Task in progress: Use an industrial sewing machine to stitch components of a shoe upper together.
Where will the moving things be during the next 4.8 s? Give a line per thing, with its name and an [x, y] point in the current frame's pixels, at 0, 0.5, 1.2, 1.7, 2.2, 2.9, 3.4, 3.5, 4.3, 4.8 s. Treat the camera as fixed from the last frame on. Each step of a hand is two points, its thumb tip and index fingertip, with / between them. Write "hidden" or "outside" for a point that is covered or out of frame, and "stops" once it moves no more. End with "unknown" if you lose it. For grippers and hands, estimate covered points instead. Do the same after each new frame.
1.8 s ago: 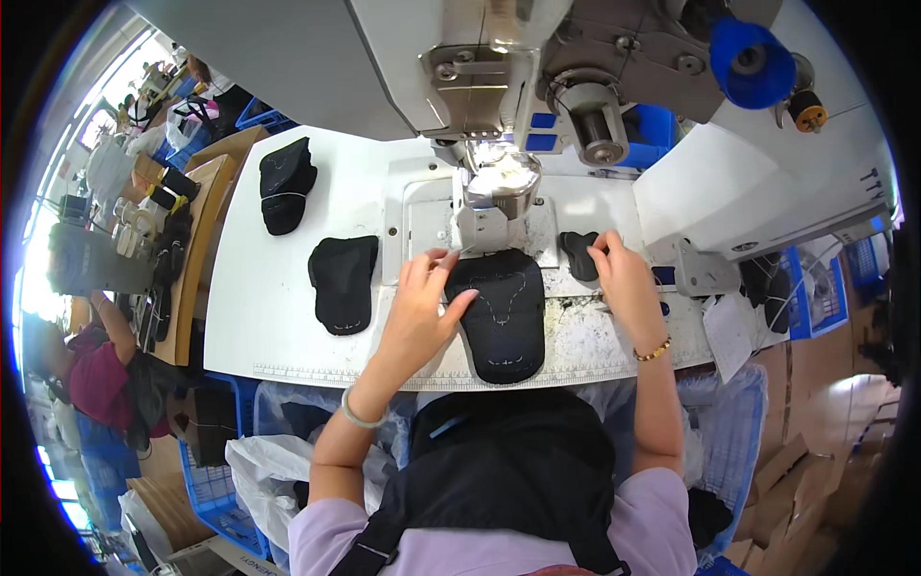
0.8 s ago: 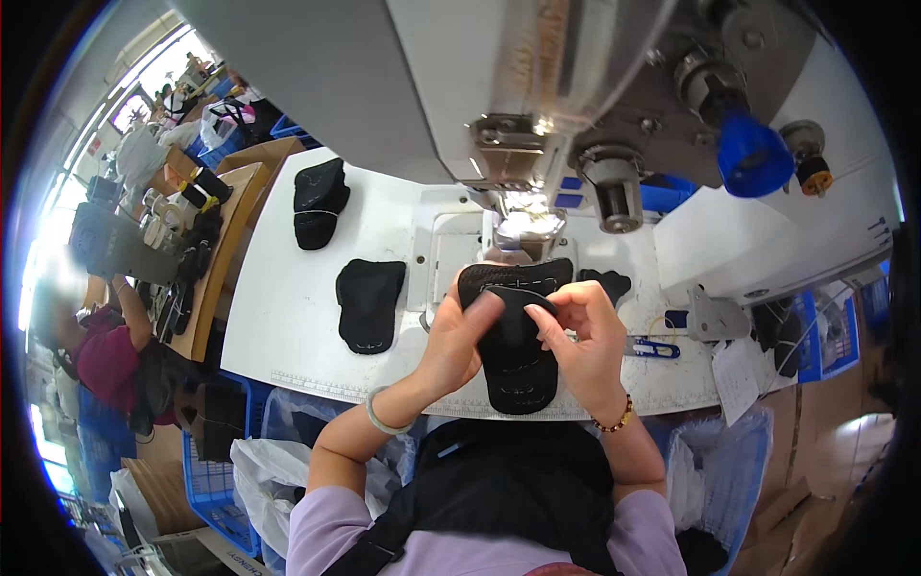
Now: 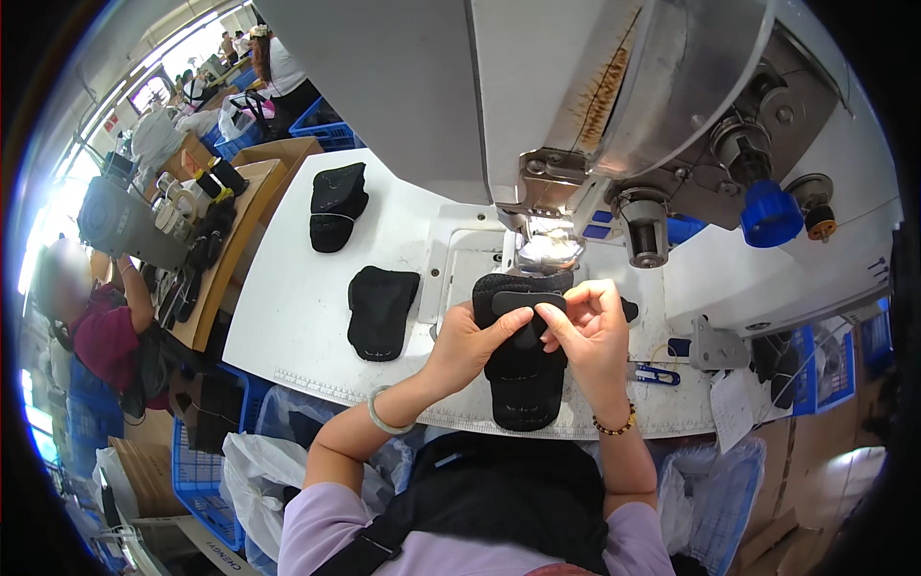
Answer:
black mesh shoe tongue panel: [524, 325] [505, 312] [514, 270] [518, 276] [525, 278] [513, 264] [518, 261] stops
small black three-lobed patch: [527, 310] [506, 292] [512, 246] [513, 256] [521, 258] [511, 249] stops
left hand: [524, 313]/[530, 311] [494, 286]/[509, 287] [501, 227]/[517, 226] [510, 241]/[518, 245] [515, 244]/[523, 236] [508, 230]/[515, 223] [505, 238]/[514, 237] [505, 239]/[516, 239] [488, 250]/[501, 248] [503, 241]/[508, 230]
right hand: [543, 309]/[569, 300] [538, 337]/[516, 326] [537, 293]/[533, 257] [553, 296]/[537, 259] [556, 301]/[536, 271] [563, 299]/[538, 262] [581, 295]/[561, 267] [586, 290]/[567, 263] [582, 262]/[589, 262] [596, 266]/[606, 263]

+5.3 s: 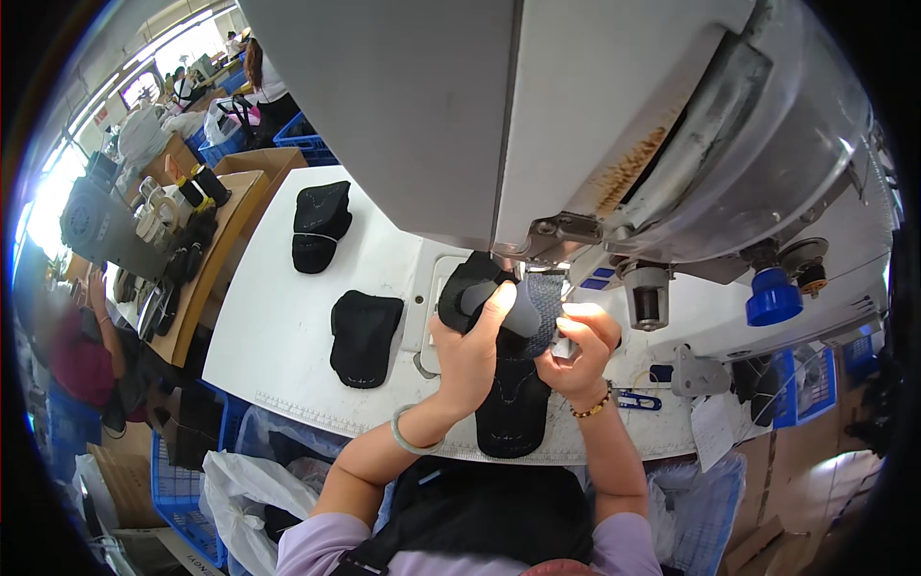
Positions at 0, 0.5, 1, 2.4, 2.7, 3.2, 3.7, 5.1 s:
black mesh shoe tongue panel: [507, 302] [504, 296] [519, 305] [509, 292] [513, 293] [524, 289] [522, 293] [512, 304]
small black three-lobed patch: [509, 307] [502, 299] [526, 313] [505, 285] [511, 284] [515, 282] [520, 287] [512, 295]
left hand: [504, 291]/[507, 289] [442, 319]/[455, 290] [497, 333]/[519, 311] [479, 280]/[494, 268] [477, 291]/[500, 280] [478, 303]/[502, 287] [480, 312]/[503, 287] [485, 303]/[502, 279]
right hand: [534, 329]/[561, 319] [547, 324]/[538, 315] [553, 328]/[550, 326] [530, 312]/[528, 292] [531, 315]/[532, 296] [525, 318]/[526, 305] [535, 308]/[539, 292] [536, 328]/[525, 315]

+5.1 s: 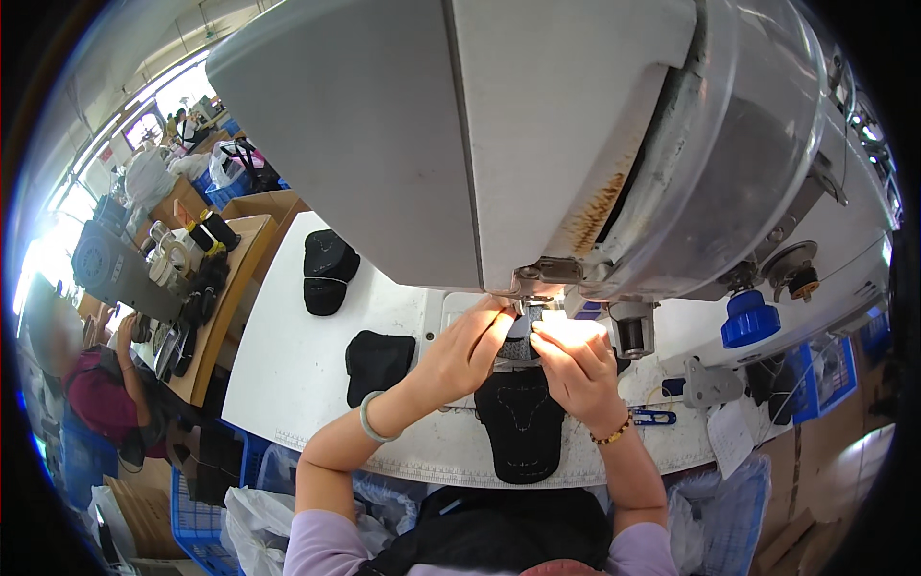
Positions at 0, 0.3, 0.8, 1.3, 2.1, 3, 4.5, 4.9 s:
black mesh shoe tongue panel: [518, 334] [517, 328] [495, 313] [494, 320] [504, 330] [525, 345] [371, 371] [374, 371]
small black three-lobed patch: [518, 325] [516, 316] [499, 308] [498, 307] [495, 313] [503, 323] [371, 359] [375, 361]
small black three-lobed patch: [622, 364] [622, 364] [622, 364] [622, 364] [622, 364] hidden [603, 364] [523, 433]
left hand: [492, 335]/[507, 311] [490, 324]/[503, 304] [476, 273]/[480, 259] [490, 298]/[499, 281] [498, 317]/[505, 307] [525, 327]/[522, 315] [361, 345]/[350, 335] [497, 409]/[496, 378]
right hand: [544, 355]/[531, 344] [541, 348]/[535, 335] [535, 342]/[536, 324] [544, 335]/[545, 318] [545, 360]/[522, 347] [573, 344]/[565, 328] [613, 368]/[618, 351] [541, 428]/[548, 418]

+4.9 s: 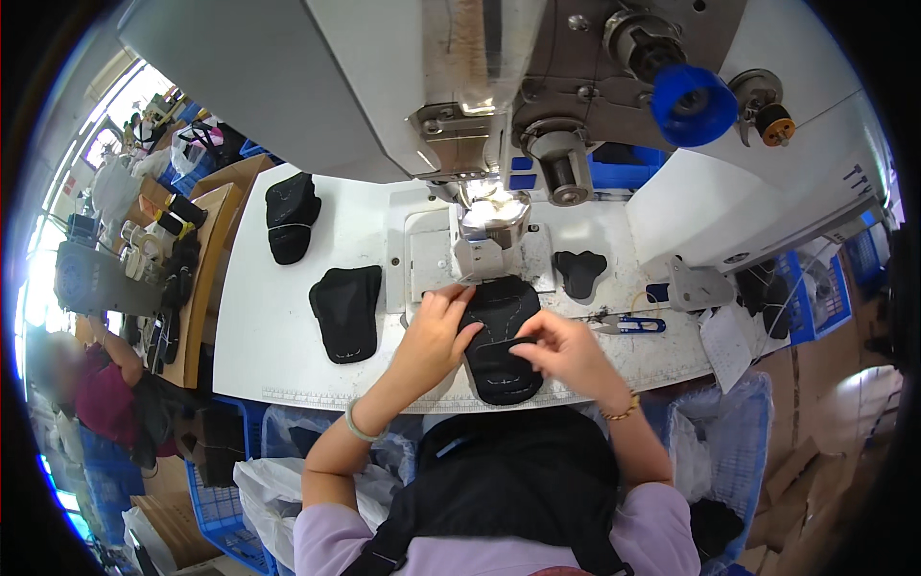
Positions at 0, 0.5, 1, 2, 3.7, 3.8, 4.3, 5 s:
black mesh shoe tongue panel: [501, 338] [508, 334] [488, 296] [471, 285] [469, 243] [472, 240] [459, 234] [462, 227]
small black three-lobed patch: [502, 347] [506, 339] [495, 282] [474, 258] [473, 227] [476, 224] [463, 220] [456, 216]
left hand: [476, 327]/[470, 294] [486, 320]/[474, 301] [484, 280]/[490, 269] [463, 258]/[473, 256] [462, 215]/[472, 220] [466, 212]/[474, 215] [454, 196]/[461, 187] [453, 193]/[460, 183]
right hand: [523, 343]/[530, 332] [517, 340]/[529, 330] [516, 283]/[533, 275] [520, 303]/[491, 293] [519, 270]/[489, 236] [517, 268]/[490, 232] [529, 261]/[487, 223] [520, 258]/[491, 240]

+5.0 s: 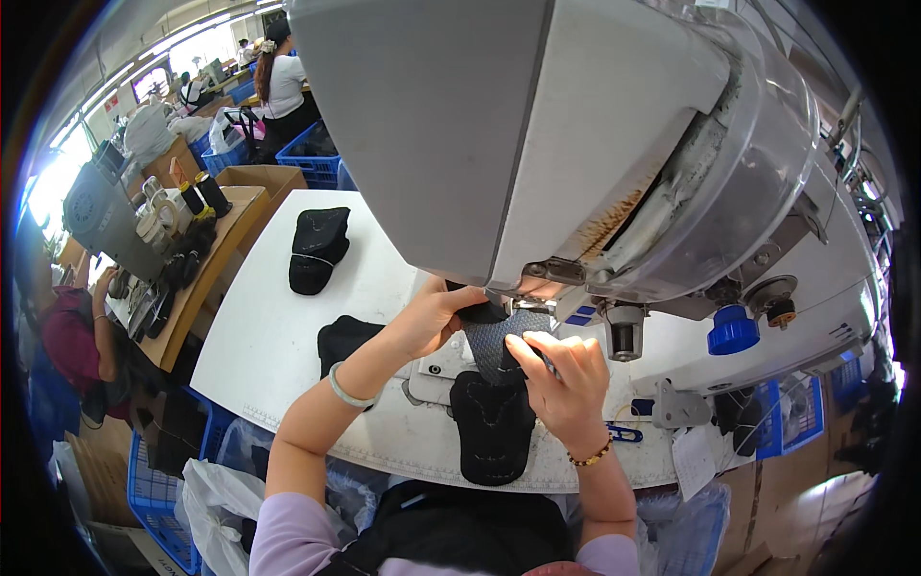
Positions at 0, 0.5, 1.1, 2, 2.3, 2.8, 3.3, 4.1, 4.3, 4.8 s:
small black three-lobed patch: [485, 311] [483, 311] [479, 318] [480, 330] [491, 342] [496, 339] [513, 344] [513, 332] [507, 325] [494, 317]
left hand: [486, 287]/[492, 277] [477, 300]/[489, 308] [477, 324]/[488, 332] [488, 319]/[494, 312] [494, 328]/[498, 322] [483, 330]/[485, 323] [489, 358]/[507, 343] [486, 347]/[507, 329] [474, 330]/[501, 319] [476, 316]/[487, 305]
right hand: [533, 362]/[514, 343] [568, 350]/[545, 334] [542, 346]/[559, 317] [577, 322]/[584, 317] [570, 327]/[583, 315] [530, 353]/[551, 343] [546, 356]/[559, 344] [535, 356]/[527, 343] [530, 354]/[521, 340] [522, 347]/[524, 329]

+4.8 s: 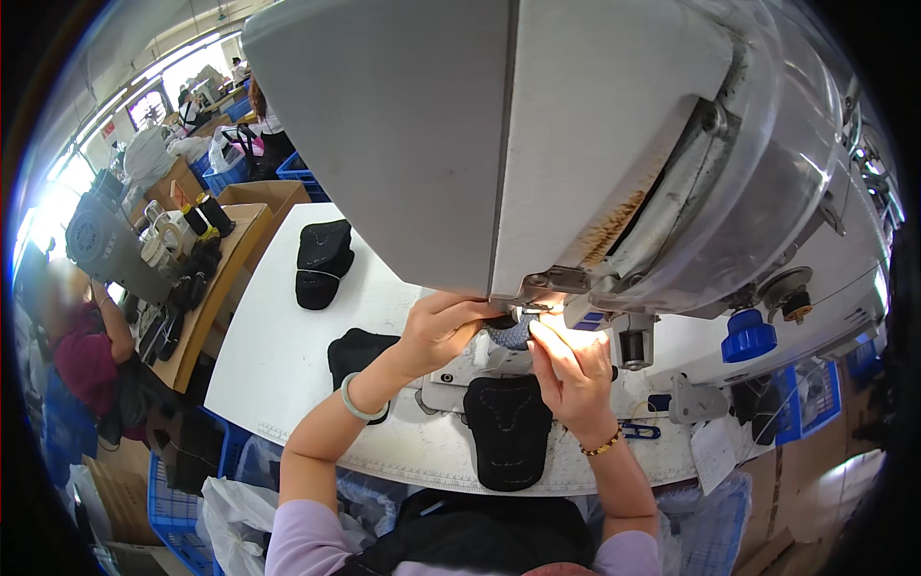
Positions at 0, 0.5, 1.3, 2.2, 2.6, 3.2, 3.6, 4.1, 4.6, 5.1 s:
black mesh shoe tongue panel: [508, 328] [515, 326] [521, 327] [521, 344] [514, 344] [504, 326] [486, 318] [484, 330] [492, 339] [504, 342]
small black three-lobed patch: [502, 321] [508, 317] [518, 321] [520, 351] [516, 338] [501, 322] [492, 314] [495, 315] [491, 316] [487, 324]
left hand: [484, 321]/[495, 309] [485, 332]/[500, 317] [487, 348]/[501, 331] [489, 364]/[510, 334] [487, 346]/[500, 321] [474, 325]/[490, 304] [475, 278]/[483, 266] [485, 304]/[499, 288] [488, 321]/[501, 321] [492, 331]/[503, 328]
right hand: [532, 350]/[533, 331] [516, 358]/[517, 347] [535, 344]/[536, 328] [533, 385]/[528, 375] [535, 374]/[526, 360] [532, 355]/[527, 338] [530, 345]/[531, 327] [511, 364]/[508, 346] [515, 367]/[503, 348] [543, 368]/[522, 352]

